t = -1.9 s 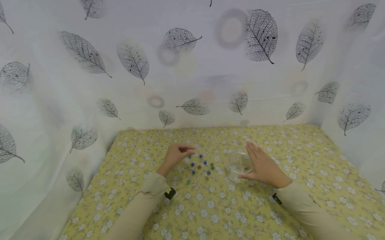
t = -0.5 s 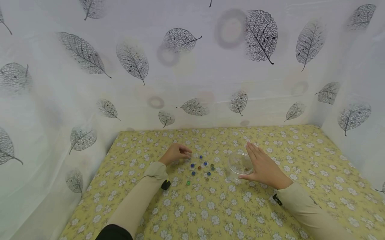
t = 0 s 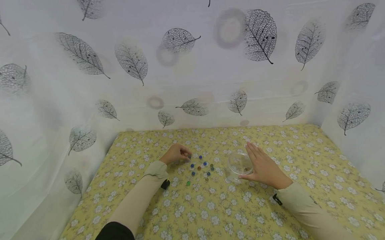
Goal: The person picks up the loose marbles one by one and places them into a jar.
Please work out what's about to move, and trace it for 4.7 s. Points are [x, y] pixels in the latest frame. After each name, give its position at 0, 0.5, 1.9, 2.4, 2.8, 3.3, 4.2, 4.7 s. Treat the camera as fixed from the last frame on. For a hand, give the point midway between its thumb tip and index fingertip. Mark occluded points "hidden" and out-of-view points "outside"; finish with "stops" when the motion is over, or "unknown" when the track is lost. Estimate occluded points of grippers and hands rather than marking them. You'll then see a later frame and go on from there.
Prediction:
pale blue glass marble: [189, 158] [189, 158] [189, 158] [188, 158] [189, 159] [194, 160] [214, 161] [222, 160]
left hand: [191, 158] [191, 159] [190, 159] [189, 159] [189, 161] [195, 162] [215, 163] [223, 162]

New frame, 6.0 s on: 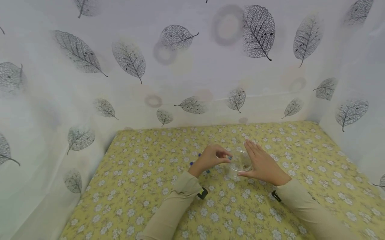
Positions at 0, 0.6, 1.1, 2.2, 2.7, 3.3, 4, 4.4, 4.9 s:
pale blue glass marble: [230, 158] [232, 159] [240, 162] stops
left hand: [232, 159] [232, 160] [232, 159] [215, 157] [204, 160] [193, 166] [188, 174] [188, 177] [188, 180]

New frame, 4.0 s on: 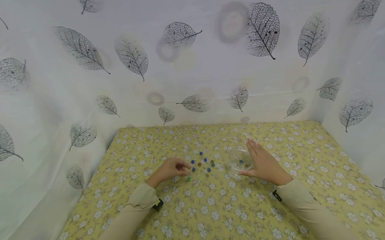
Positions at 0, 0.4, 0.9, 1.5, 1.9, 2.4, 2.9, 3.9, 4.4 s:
green glass marble: [188, 179] [188, 179] [188, 179] [190, 179] [190, 179] [190, 179] [190, 179] [193, 170] [196, 166]
left hand: [189, 172] [189, 175] [189, 178] [190, 181] [190, 182] [190, 182] [190, 181] [194, 171] [196, 167]

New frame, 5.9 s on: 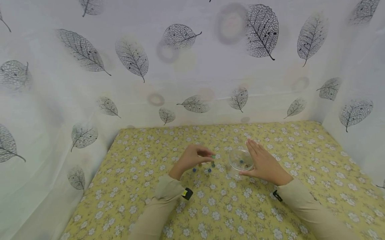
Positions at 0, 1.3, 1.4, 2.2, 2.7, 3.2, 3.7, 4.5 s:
green glass marble: [214, 157] [230, 155] [231, 155] [234, 157] [235, 158] [232, 176] stops
left hand: [214, 158] [232, 157] [233, 157] [235, 158] [235, 158] [232, 158] [222, 156] [207, 154]

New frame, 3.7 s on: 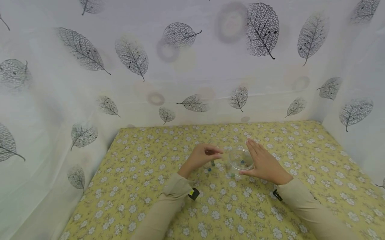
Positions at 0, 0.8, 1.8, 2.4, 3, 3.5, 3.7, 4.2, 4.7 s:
left hand: [222, 155] [207, 154] [197, 162] [196, 167] [194, 170] stops

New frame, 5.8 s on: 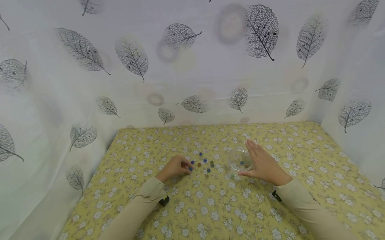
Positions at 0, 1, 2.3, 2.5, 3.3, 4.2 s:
dark blue glass marble: [191, 169] [194, 162] [211, 155] [213, 155] [225, 157] [229, 153]
left hand: [192, 172] [195, 164] [212, 157] [215, 157] [227, 158] [231, 154]

